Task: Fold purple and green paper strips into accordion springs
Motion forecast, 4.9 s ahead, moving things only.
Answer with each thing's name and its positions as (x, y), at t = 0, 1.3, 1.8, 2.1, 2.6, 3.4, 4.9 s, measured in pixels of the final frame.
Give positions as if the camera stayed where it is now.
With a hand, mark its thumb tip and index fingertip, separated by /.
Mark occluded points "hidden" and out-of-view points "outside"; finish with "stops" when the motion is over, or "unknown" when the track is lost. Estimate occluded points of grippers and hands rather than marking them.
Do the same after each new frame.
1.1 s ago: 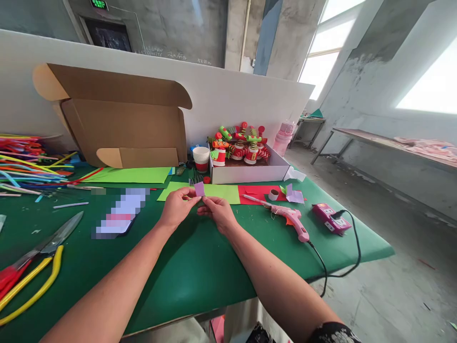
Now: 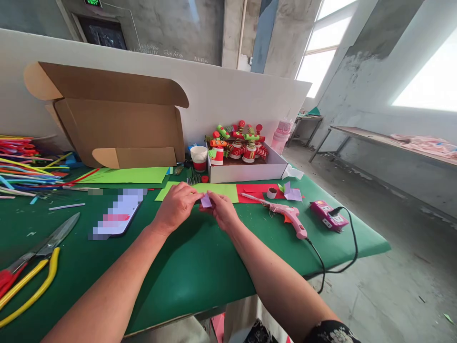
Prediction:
small purple paper strip: (206, 201) (203, 209) (203, 189) (210, 191) (204, 195) (204, 199) (207, 200)
left hand: (197, 195)/(207, 197) (205, 199)/(199, 207) (198, 187)/(196, 190) (208, 194)/(204, 197) (207, 196)/(203, 192) (206, 196)/(200, 197) (206, 199)/(201, 204)
right hand: (204, 190)/(204, 198) (198, 195)/(202, 201) (198, 194)/(201, 192) (207, 189)/(214, 192) (204, 193)/(212, 194) (203, 194)/(212, 197) (201, 195)/(208, 200)

